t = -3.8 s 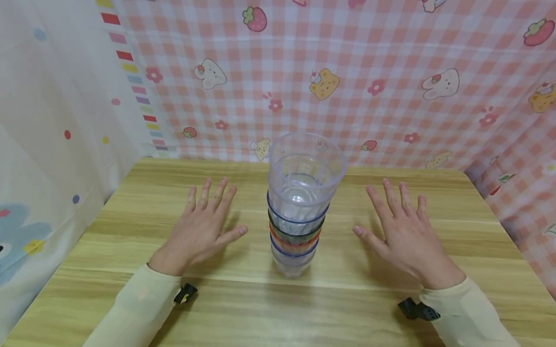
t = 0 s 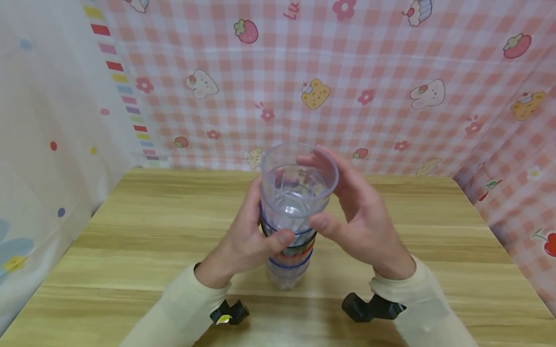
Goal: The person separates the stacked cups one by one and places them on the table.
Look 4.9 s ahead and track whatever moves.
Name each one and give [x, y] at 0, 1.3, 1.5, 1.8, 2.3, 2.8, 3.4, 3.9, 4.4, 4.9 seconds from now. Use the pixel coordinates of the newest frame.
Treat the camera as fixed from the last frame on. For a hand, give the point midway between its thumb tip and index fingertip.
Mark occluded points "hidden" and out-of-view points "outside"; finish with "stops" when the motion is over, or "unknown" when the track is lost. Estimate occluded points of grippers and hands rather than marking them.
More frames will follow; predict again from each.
clear pinkish plastic cup: [298, 188] [301, 181] [303, 173] [307, 163] [349, 141] [368, 144] [375, 157] [375, 164] [379, 170] [382, 176]
right hand: [310, 178] [305, 165] [307, 160] [312, 151] [352, 129] [370, 133] [378, 150] [376, 157] [378, 162] [380, 166]

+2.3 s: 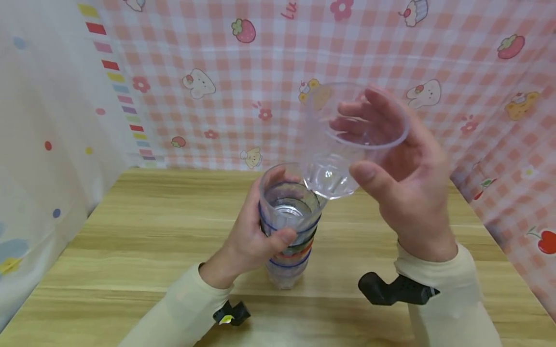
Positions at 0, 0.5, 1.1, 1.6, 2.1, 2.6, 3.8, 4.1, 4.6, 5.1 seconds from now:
clear pinkish plastic cup: [347, 141] [369, 144] [375, 157] [374, 164] [377, 170] [380, 176] [384, 184] [385, 185] [389, 187] [390, 189]
right hand: [351, 128] [368, 133] [376, 149] [374, 157] [376, 162] [377, 166] [380, 177] [383, 177] [388, 179] [387, 181]

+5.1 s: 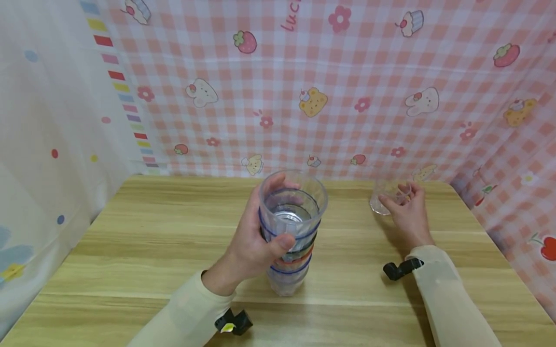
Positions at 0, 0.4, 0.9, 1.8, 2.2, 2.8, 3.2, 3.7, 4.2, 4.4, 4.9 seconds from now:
left hand: [288, 202] [286, 201] [287, 202] [288, 202] [288, 208] [289, 211] stops
right hand: [387, 187] [389, 186] [397, 184] [371, 172] [360, 174] [345, 183] [337, 189] [319, 193] [298, 196] stops

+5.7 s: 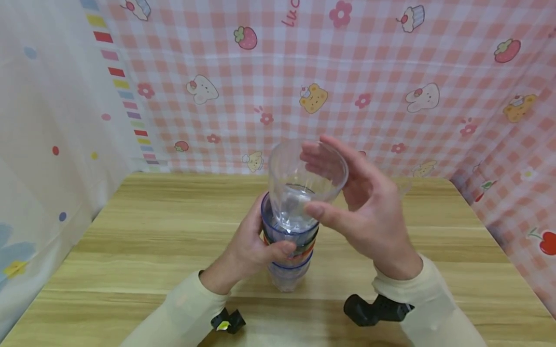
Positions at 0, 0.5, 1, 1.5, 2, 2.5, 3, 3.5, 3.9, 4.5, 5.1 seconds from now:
clear colorless plastic cup: [303, 184] [327, 173] [352, 168] [358, 171] [353, 175] [352, 178] [351, 181] [350, 186] [350, 188] [352, 191] [353, 192]
right hand: [308, 171] [330, 159] [356, 152] [362, 158] [356, 163] [353, 166] [351, 169] [351, 172] [352, 176] [353, 179] [353, 182]

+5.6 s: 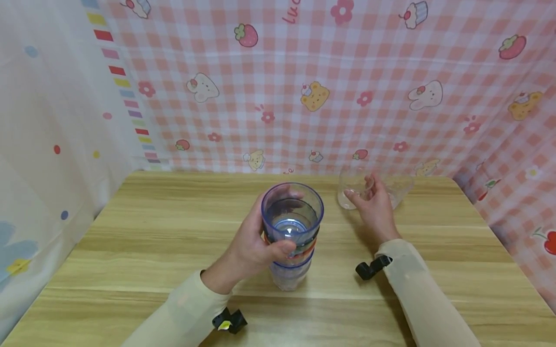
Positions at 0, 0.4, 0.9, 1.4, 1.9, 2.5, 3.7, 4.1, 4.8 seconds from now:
left hand: [292, 210] [292, 210] [291, 209] [291, 211] [292, 218] stops
right hand: [355, 180] [351, 182] [357, 186] [362, 187] [353, 182] [346, 184] [314, 202] [305, 205] [295, 208]

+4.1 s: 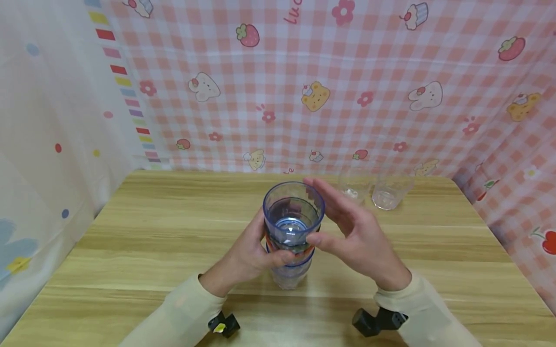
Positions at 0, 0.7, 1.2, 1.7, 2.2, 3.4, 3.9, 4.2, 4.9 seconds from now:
translucent blue plastic cup: [293, 214] [293, 214] [292, 214] [292, 214] [294, 212] [322, 176] [331, 163] [332, 163] [325, 176]
right hand: [306, 204] [296, 207] [293, 209] [293, 208] [294, 205] [324, 168] [334, 155] [334, 156] [324, 168]

